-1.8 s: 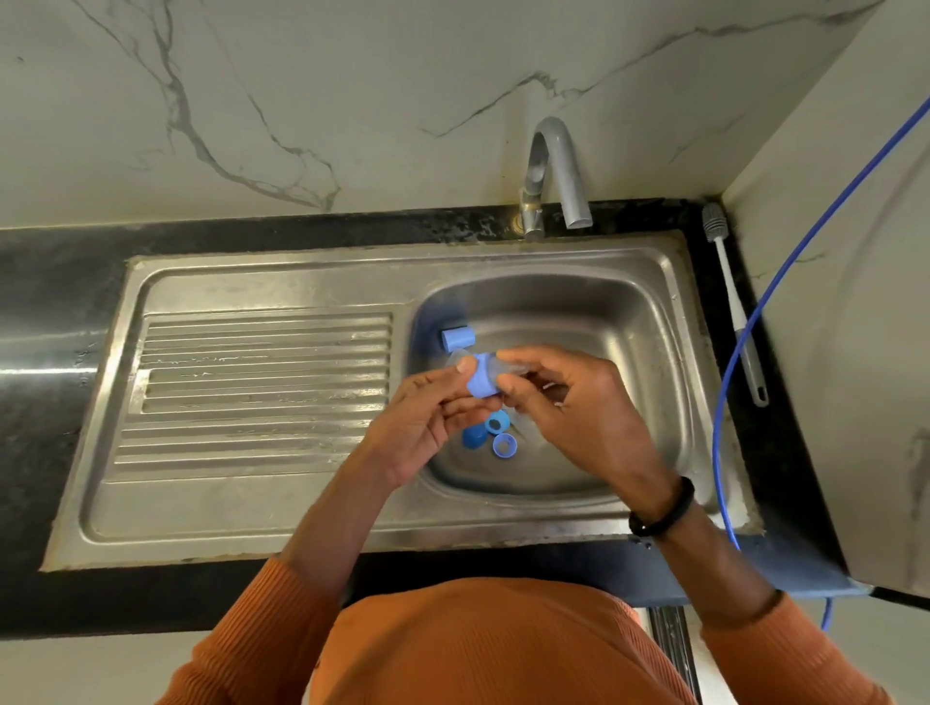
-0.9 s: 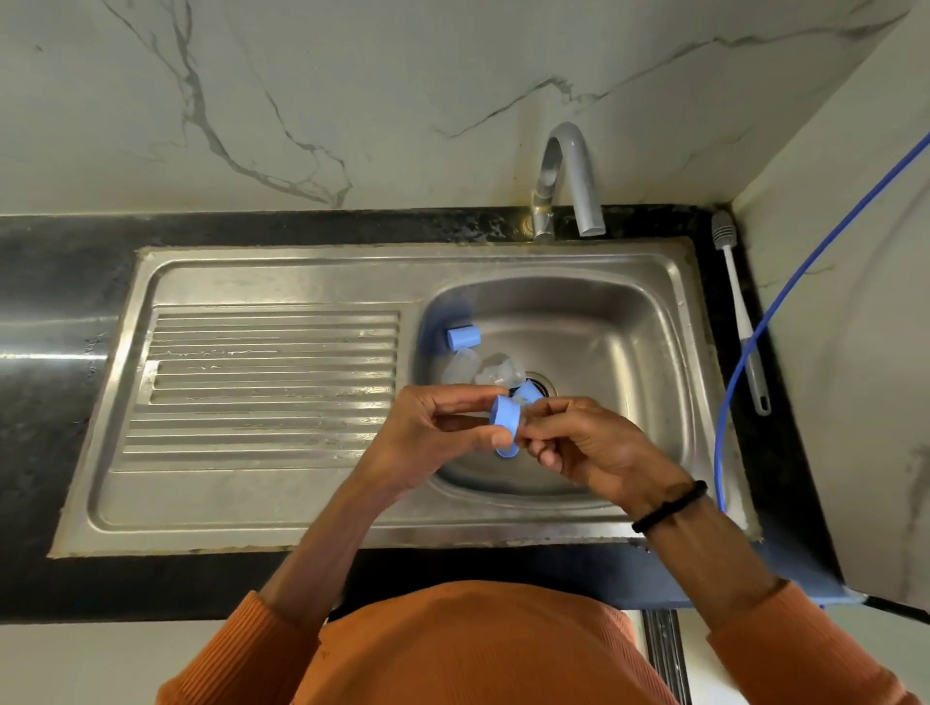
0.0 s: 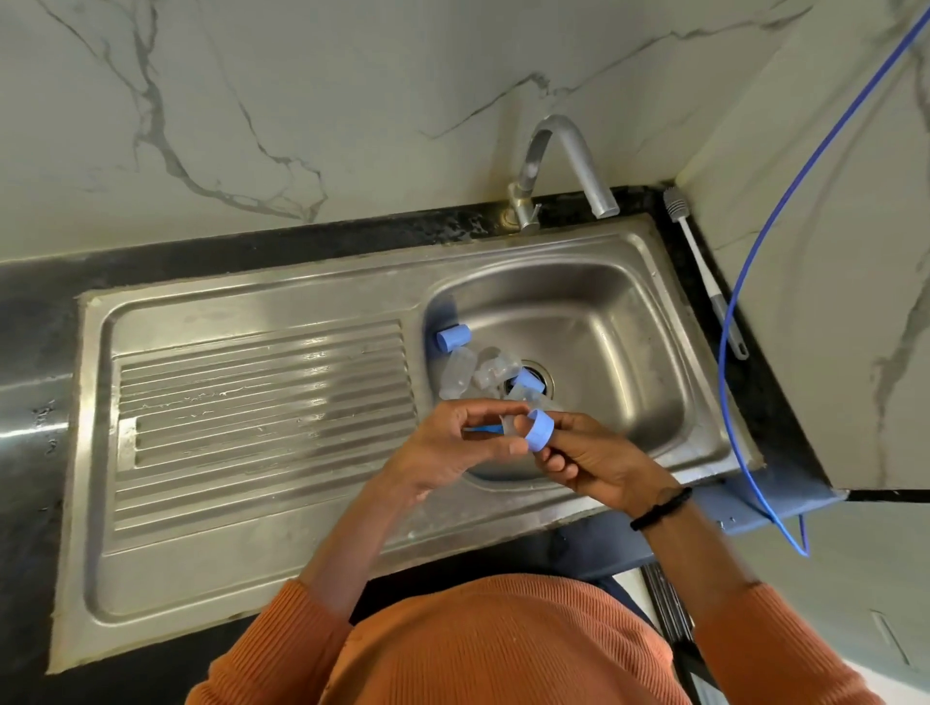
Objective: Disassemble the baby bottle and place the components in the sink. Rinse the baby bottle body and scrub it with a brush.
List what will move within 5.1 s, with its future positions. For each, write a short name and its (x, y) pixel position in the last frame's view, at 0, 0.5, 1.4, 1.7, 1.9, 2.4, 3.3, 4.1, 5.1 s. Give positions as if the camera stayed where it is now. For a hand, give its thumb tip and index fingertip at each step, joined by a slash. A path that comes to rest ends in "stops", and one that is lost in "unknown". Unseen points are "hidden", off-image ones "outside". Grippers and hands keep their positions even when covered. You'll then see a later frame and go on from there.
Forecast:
light blue bottle collar ring: (539, 430) (529, 449) (538, 424) (532, 425) (528, 426) (521, 431) stops
clear silicone bottle nipple: (513, 424) (493, 450) (526, 426) (518, 427) (502, 428) (493, 414) hidden hidden hidden
left hand: (530, 440)/(528, 402) (527, 464)/(519, 439) (550, 431)/(536, 421) (544, 433)/(528, 421) (523, 427)/(508, 419) (494, 394)/(493, 405) (495, 372)/(496, 382) (554, 248)/(546, 251) (599, 195)/(594, 192)
right hand: (515, 427)/(507, 432) (516, 459)/(516, 450) (545, 428)/(543, 414) (550, 418)/(537, 415) (546, 413)/(539, 416) (555, 404)/(554, 412) (567, 376)/(569, 375) (550, 206)/(557, 215) (546, 204)/(548, 203)

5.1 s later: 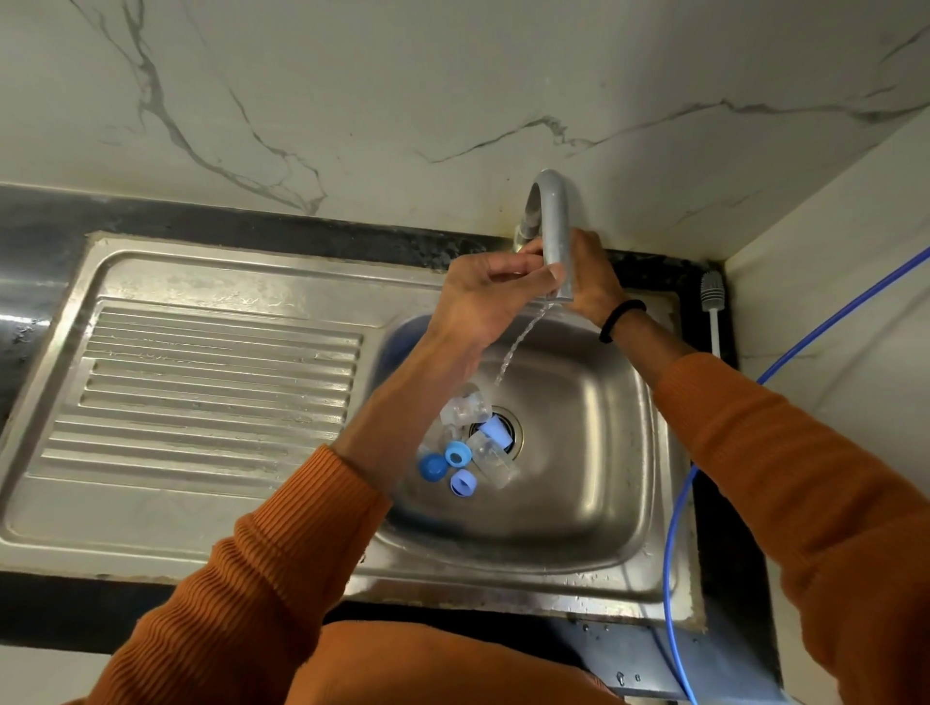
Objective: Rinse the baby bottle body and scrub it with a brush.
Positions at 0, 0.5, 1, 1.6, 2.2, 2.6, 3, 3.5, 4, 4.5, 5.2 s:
clear baby bottle body: (493, 458) (493, 458) (493, 458) (494, 460) (519, 368) (516, 342) (521, 338) (526, 347) (517, 348) (546, 351) (551, 345)
left hand: (556, 277)/(553, 273) (489, 288)/(484, 293) (448, 354)/(452, 359) (410, 411)/(415, 417) (470, 395)/(474, 404) (535, 370)/(516, 330) (537, 366)/(520, 315) (512, 370)/(519, 302) (528, 390)/(526, 366) (533, 343)/(543, 303) (535, 293)/(541, 347)
right hand: (530, 262)/(538, 260) (535, 274)/(540, 267) (520, 379)/(519, 380) (495, 486)/(508, 476) (512, 368)/(538, 335) (519, 333)/(521, 322) (526, 317)/(526, 296) (531, 291)/(535, 340) (530, 317)/(541, 306) (554, 298)/(577, 323) (595, 326)/(572, 356)

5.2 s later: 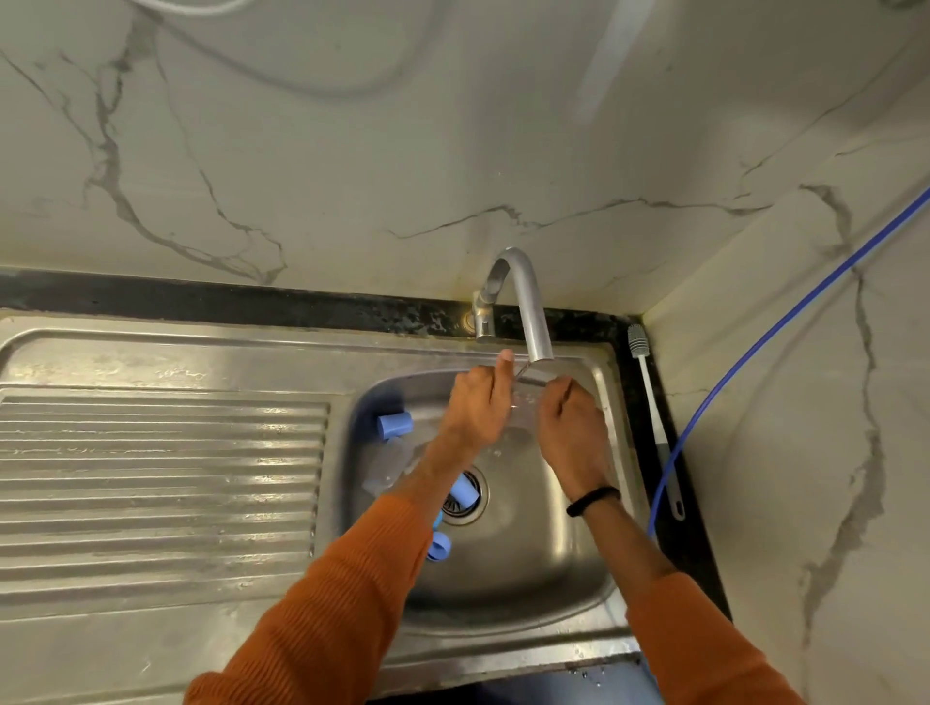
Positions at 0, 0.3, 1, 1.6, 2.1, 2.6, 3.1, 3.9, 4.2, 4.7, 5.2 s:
clear baby bottle body: (525, 400) (515, 397) (514, 379) (504, 396) (495, 452) (487, 463) (444, 451) (415, 461) (401, 467) (427, 454) (491, 390)
white and grey bottle brush: (657, 422) (657, 422) (657, 422) (657, 422) (655, 412) (654, 403) (652, 393) (507, 489) (499, 481) (522, 495) (580, 504)
left hand: (510, 354)/(517, 402) (506, 349)/(499, 369) (549, 378)/(526, 363) (531, 415)/(511, 384) (464, 494)/(449, 417) (505, 487)/(486, 444) (468, 458)/(432, 458) (447, 469)/(414, 442) (434, 473)/(403, 443) (452, 459)/(416, 440) (477, 372)/(492, 403)
right hand: (565, 380)/(545, 408) (533, 399)/(505, 410) (526, 398)/(514, 401) (517, 396)/(523, 375) (481, 462)/(495, 423) (518, 442)/(511, 439) (650, 415)/(654, 411) (504, 492)/(506, 492) (497, 490)/(498, 490) (520, 478)/(517, 468) (583, 523)/(581, 496)

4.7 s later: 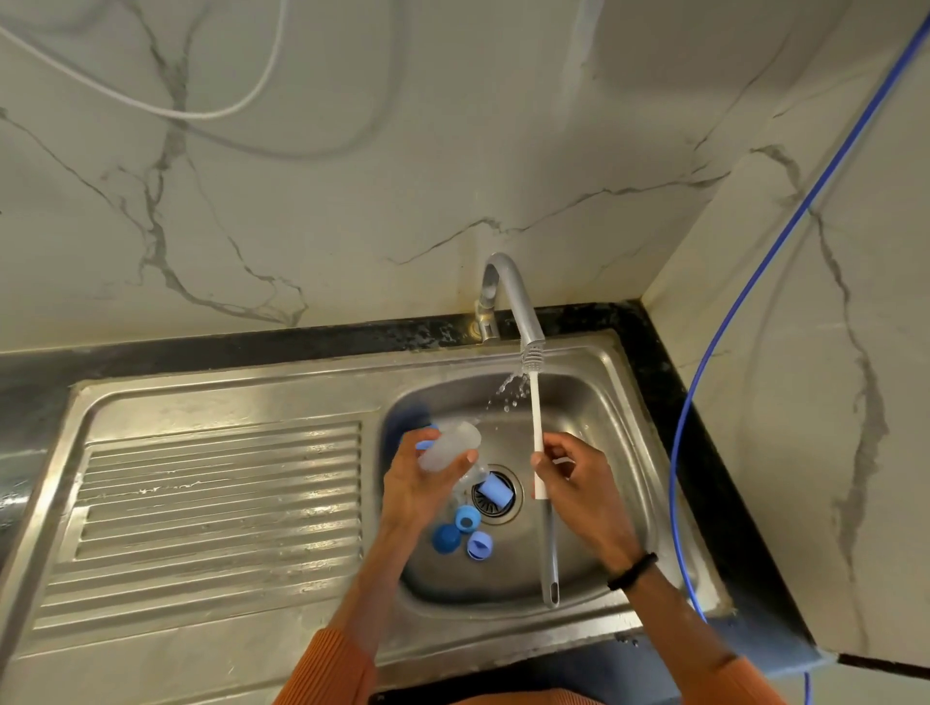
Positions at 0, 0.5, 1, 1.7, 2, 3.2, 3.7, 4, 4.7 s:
clear baby bottle body: (449, 446) (500, 383) (460, 424) (471, 428) (463, 418) (458, 407) (461, 414) (468, 407) (442, 410)
white and grey bottle brush: (539, 468) (595, 463) (576, 495) (518, 530) (523, 507) (511, 516) (541, 515) (539, 509) (561, 514)
left hand: (472, 447)/(438, 436) (484, 368)/(504, 396) (460, 402)/(463, 414) (463, 380)/(474, 405) (433, 374)/(470, 397) (422, 371)/(468, 381) (427, 375)/(469, 388) (435, 368)/(480, 378) (408, 377)/(451, 388)
right hand: (536, 454)/(532, 446) (599, 485)/(593, 461) (588, 518)/(576, 495) (497, 549)/(501, 483) (532, 526)/(532, 506) (529, 556)/(520, 508) (562, 545)/(552, 505) (559, 542)/(553, 500) (591, 580)/(573, 524)

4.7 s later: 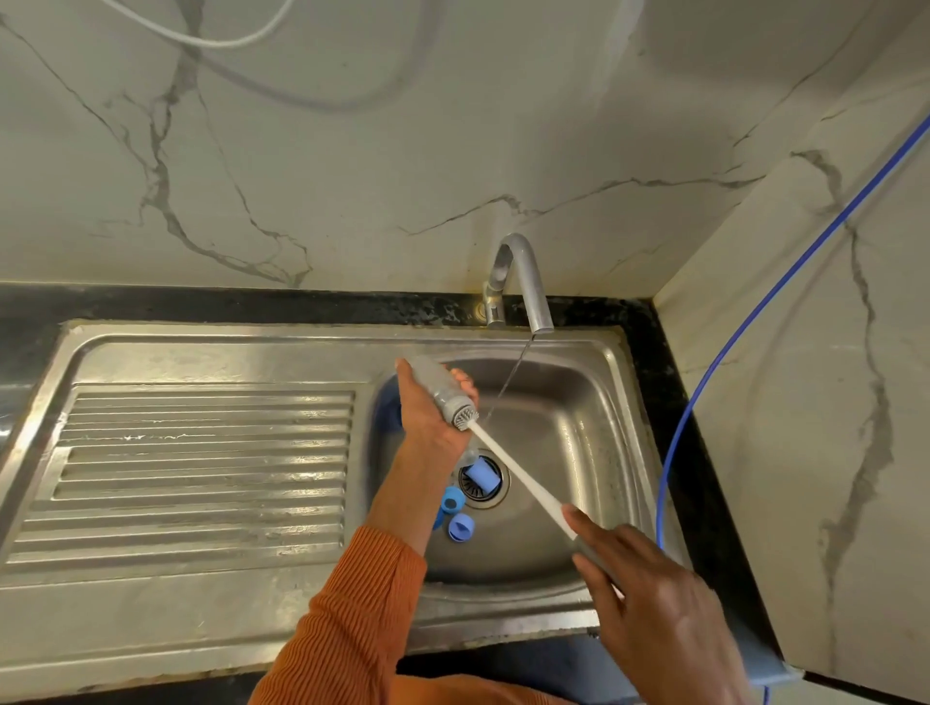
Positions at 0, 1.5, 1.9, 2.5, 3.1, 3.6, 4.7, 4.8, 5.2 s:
clear baby bottle body: (440, 390) (462, 380) (453, 379) (489, 394) (465, 391) (456, 402) (472, 415) (482, 420) (481, 407)
white and grey bottle brush: (554, 509) (548, 491) (546, 494) (543, 504) (573, 508) (530, 491) (543, 537) (546, 524) (603, 458)
left hand: (408, 351)/(452, 368) (426, 336)/(472, 352) (418, 335)/(464, 355) (464, 345)/(491, 374) (452, 367)/(443, 382) (443, 377)/(437, 397) (458, 396)/(462, 417) (468, 401)/(470, 421) (467, 386)/(483, 407)
right hand: (574, 576)/(562, 518) (582, 543)/(586, 522) (572, 554)/(571, 524) (545, 523)/(547, 492) (584, 548)/(576, 493) (526, 515)/(521, 462) (538, 521)/(539, 481) (539, 509)/(538, 474) (598, 452)/(592, 453)

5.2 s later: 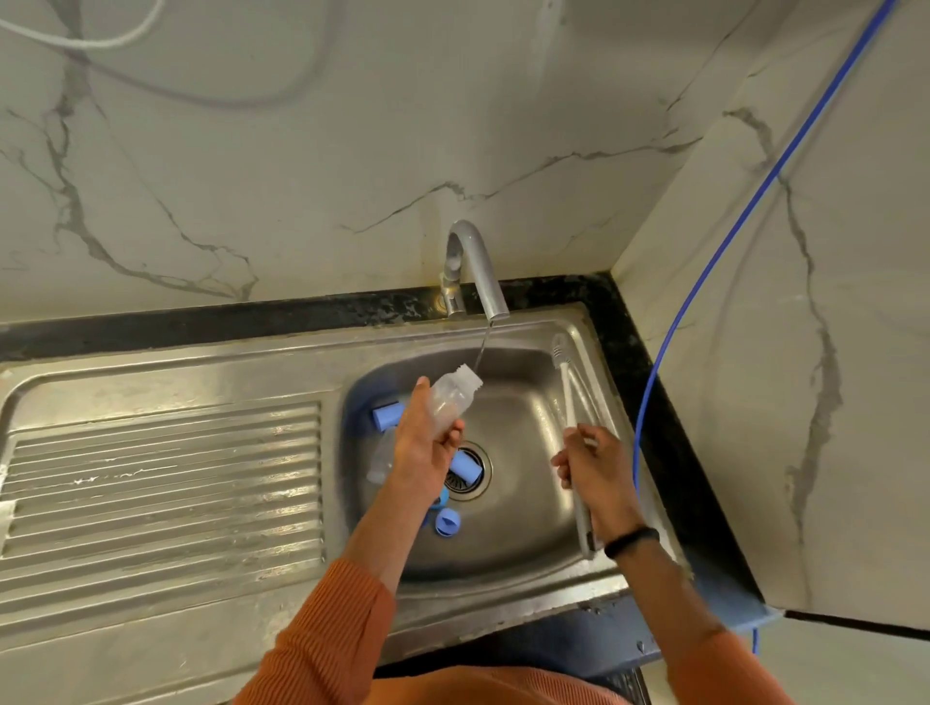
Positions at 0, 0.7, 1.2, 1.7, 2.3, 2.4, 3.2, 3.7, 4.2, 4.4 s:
clear baby bottle body: (449, 400) (461, 382) (472, 371) (470, 380) (451, 391) (456, 389) (450, 386) (454, 377) (465, 354) (476, 358)
white and grey bottle brush: (573, 436) (641, 383) (644, 380) (645, 389) stops
left hand: (433, 380)/(452, 400) (435, 364)/(462, 389) (450, 358)/(473, 382) (445, 361)/(478, 379) (430, 373)/(454, 394) (443, 363)/(467, 384) (447, 390)/(469, 395) (467, 359)/(447, 361) (476, 362)/(454, 322) (488, 367)/(467, 327)
right hand: (569, 430)/(564, 432) (639, 403)/(642, 388) (618, 401)/(628, 383) (459, 363)/(470, 340) (466, 345)/(462, 353) (468, 346)/(461, 364) (462, 360)/(459, 343) (473, 345)/(470, 369) (466, 351)/(453, 375) (475, 348)/(458, 377)

